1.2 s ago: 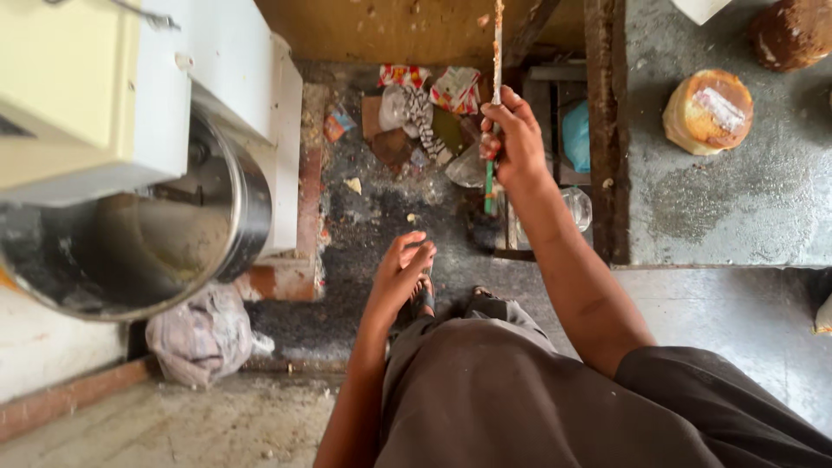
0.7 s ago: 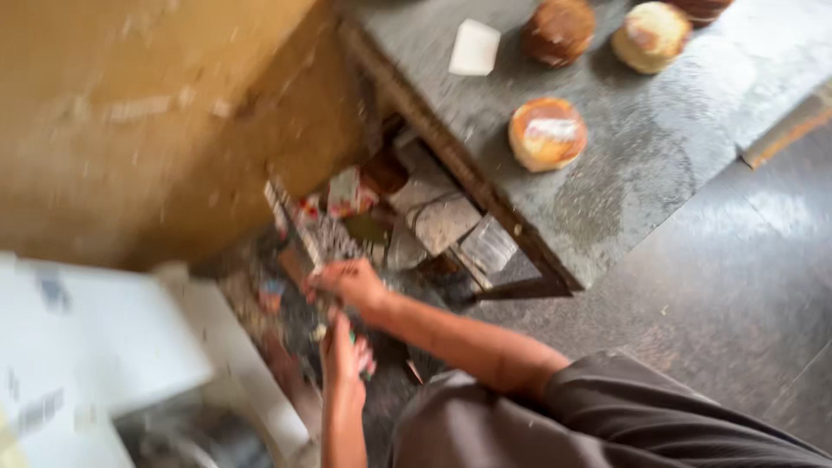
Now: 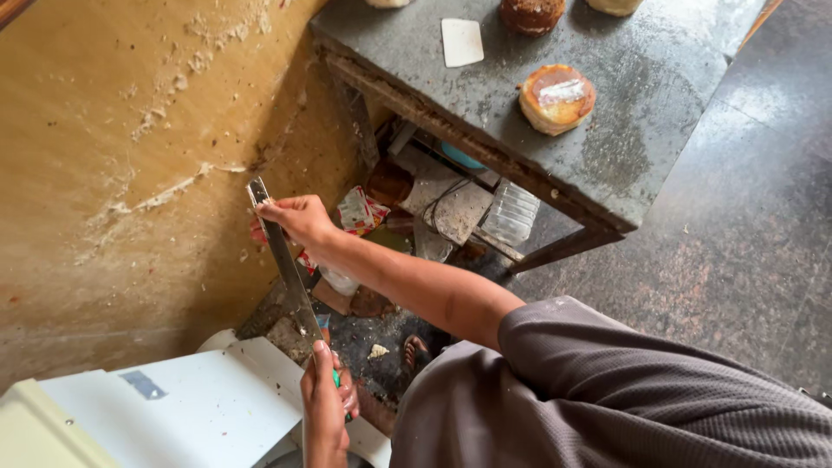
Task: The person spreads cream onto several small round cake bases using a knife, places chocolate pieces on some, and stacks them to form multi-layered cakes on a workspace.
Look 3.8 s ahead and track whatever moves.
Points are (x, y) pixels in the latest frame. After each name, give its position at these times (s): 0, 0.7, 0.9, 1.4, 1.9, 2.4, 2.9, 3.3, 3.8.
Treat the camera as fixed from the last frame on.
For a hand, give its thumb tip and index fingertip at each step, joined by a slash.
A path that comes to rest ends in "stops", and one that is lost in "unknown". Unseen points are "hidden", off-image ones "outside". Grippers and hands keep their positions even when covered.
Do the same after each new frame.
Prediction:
long knife with green handle: (300, 302) (239, 370) (236, 358) (466, 223) (583, 105) outside hidden hidden hidden
left hand: (316, 346)/(338, 368) (273, 432)/(291, 438) (268, 412)/(290, 428) (438, 278)/(427, 300) (571, 162)/(550, 143) (810, 100)/(802, 90) outside outside outside
right hand: (260, 211)/(257, 220) (223, 168)/(218, 174) (292, 257)/(292, 270) (562, 273)/(553, 275) (776, 274)/(757, 273) outside outside outside outside

